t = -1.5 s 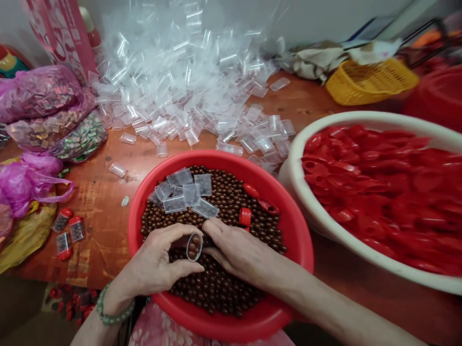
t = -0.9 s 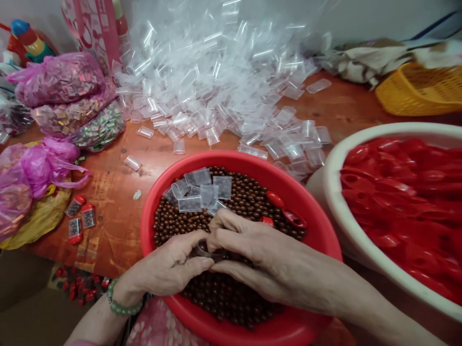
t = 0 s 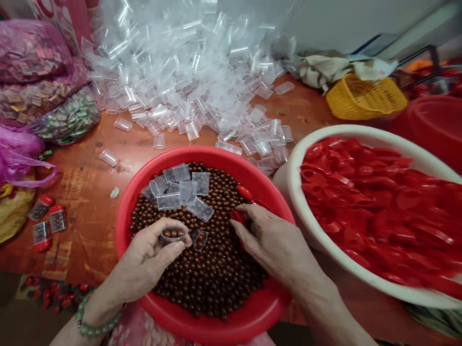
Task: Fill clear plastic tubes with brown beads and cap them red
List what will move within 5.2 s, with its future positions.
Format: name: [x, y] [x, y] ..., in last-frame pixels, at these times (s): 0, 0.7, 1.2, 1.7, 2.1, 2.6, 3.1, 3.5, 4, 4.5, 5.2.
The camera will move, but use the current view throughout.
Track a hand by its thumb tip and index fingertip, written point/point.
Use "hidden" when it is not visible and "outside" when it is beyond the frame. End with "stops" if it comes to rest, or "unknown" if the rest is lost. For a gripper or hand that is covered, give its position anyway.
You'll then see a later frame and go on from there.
clear plastic tube with brown beads: [173, 236] [188, 255] [189, 261] [183, 263] [178, 265] [172, 260] [171, 266] [178, 277] [52, 340] hidden hidden
clear plastic tube with brown beads: [200, 240] hidden hidden hidden hidden hidden hidden hidden hidden [199, 244] [190, 236]
red plastic cap: [238, 217] [213, 254] [201, 260] [180, 252] [175, 255] [161, 255] [159, 261] [165, 265] [46, 329] hidden hidden
left hand: [186, 241]/[189, 237] [213, 262]/[207, 253] [216, 276]/[208, 226] [217, 298]/[203, 288] [217, 301]/[193, 290] [195, 282]/[199, 278] [190, 285]/[198, 298] [172, 239]/[183, 257] [45, 312]/[81, 323] [68, 282]/[72, 265] [181, 252]/[189, 221]
right hand: [231, 219]/[231, 213] [220, 236]/[216, 239] [208, 245]/[203, 237] [199, 256]/[197, 249] [194, 257]/[190, 258] [176, 298]/[175, 244] [176, 273]/[173, 246] [180, 278]/[166, 256] [188, 271]/[173, 254] [202, 246]/[192, 245] [200, 241]/[191, 243]

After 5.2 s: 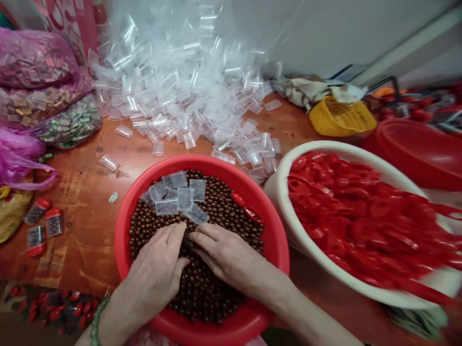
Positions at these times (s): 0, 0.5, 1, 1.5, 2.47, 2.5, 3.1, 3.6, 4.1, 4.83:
clear plastic tube with brown beads: [188, 240] [191, 247] [180, 245] [179, 257] [172, 252] [172, 252] [171, 250] [174, 249] [184, 257] [186, 262]
red plastic cap: [240, 201] [238, 201] hidden hidden [243, 215] [246, 217] [203, 234] [204, 253] [214, 229] [198, 238]
left hand: [179, 256]/[187, 226] [194, 254]/[203, 244] [187, 253]/[194, 252] [185, 261]/[192, 258] [191, 256]/[190, 252] [193, 257]/[192, 252] [195, 249]/[186, 245] [196, 255]/[190, 247] [204, 266]/[205, 254] [207, 271]/[198, 273]
right hand: [197, 245]/[189, 247] [229, 213]/[224, 206] [220, 218]/[218, 214] [182, 266]/[186, 261] [226, 221]/[225, 211] [227, 220]/[227, 211] [206, 230]/[202, 222] [218, 261]/[187, 252] [206, 238]/[197, 226] [185, 301]/[182, 236]

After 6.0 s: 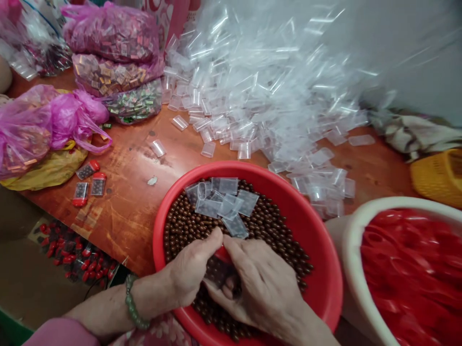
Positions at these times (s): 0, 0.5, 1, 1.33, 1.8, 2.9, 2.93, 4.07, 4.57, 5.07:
clear plastic tube with brown beads: [219, 272] [140, 276] hidden hidden hidden hidden hidden hidden hidden hidden
red plastic cap: [223, 254] [142, 264] hidden hidden hidden hidden hidden hidden hidden hidden
clear plastic tube: [235, 226] [235, 226] [236, 227] [233, 231] [233, 234] [212, 243] [212, 244] [207, 244] [199, 226] [203, 254]
left hand: [223, 228]/[243, 272] [148, 255]/[159, 272] unknown
right hand: [214, 270]/[219, 238] [228, 251]/[229, 228] [237, 232]/[229, 226] [242, 241]/[233, 227] [240, 238]/[233, 233] [221, 253]/[214, 249] [223, 254]/[218, 251] [217, 260]/[228, 260] [228, 277]/[233, 266] outside

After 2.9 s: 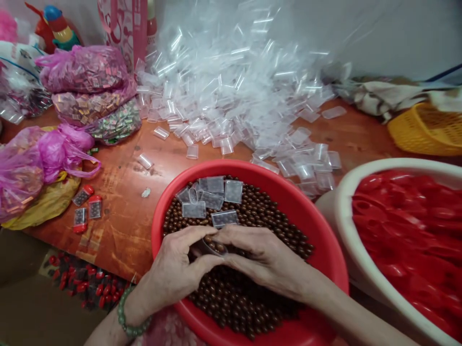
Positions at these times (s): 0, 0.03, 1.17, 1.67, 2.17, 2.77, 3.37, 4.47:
clear plastic tube: [207, 247] [208, 247] [203, 249] [192, 232] [201, 260] [215, 258] [213, 252] [274, 232]
handful of red plastic caps: hidden hidden hidden hidden hidden hidden [393, 221] [417, 208]
left hand: [221, 256]/[222, 233] [221, 256]/[223, 237] [213, 259]/[221, 253] [204, 239]/[206, 237] [208, 259]/[212, 253] [220, 262]/[226, 254] [219, 257]/[223, 251] [262, 246]/[266, 244]
right hand: [217, 256]/[210, 252] [219, 256]/[215, 253] [214, 263]/[224, 261] [228, 278]/[231, 266] outside/[446, 233] [347, 212]/[367, 187] [367, 216]/[353, 208] [364, 208]/[375, 200]

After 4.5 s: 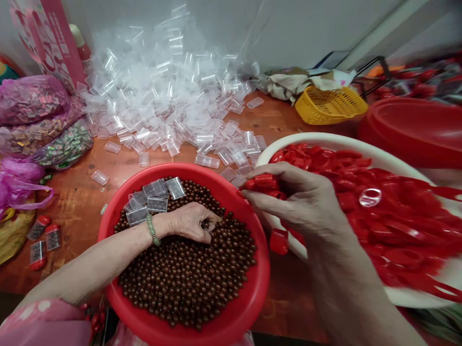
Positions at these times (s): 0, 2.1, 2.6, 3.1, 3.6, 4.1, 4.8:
clear plastic tube: [208, 224] [166, 249] [154, 245] [150, 248] [143, 256] [129, 241] [137, 243]
handful of red plastic caps: [264, 186] [193, 205] stops
handful of red plastic caps: hidden [367, 191] [276, 203] [201, 213] [181, 223] stops
left hand: [204, 238]/[206, 236] [171, 263]/[178, 260] [166, 256]/[171, 248] [164, 260]/[163, 236] [157, 270]/[161, 257] [140, 244]/[142, 239] [146, 245]/[149, 241]
right hand: [244, 192]/[247, 185] [329, 190]/[346, 175] unknown

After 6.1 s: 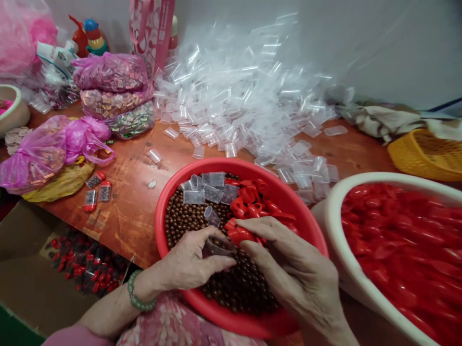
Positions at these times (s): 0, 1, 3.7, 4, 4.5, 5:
clear plastic tube: [218, 249] [208, 241] [212, 234] stops
red plastic cap: [240, 234] [198, 225] [208, 208] stops
right hand: [243, 239]/[233, 225] [205, 252]/[205, 213] [205, 241]/[207, 205] [200, 242]/[208, 198] [203, 240]/[206, 206] [218, 225]/[209, 211]

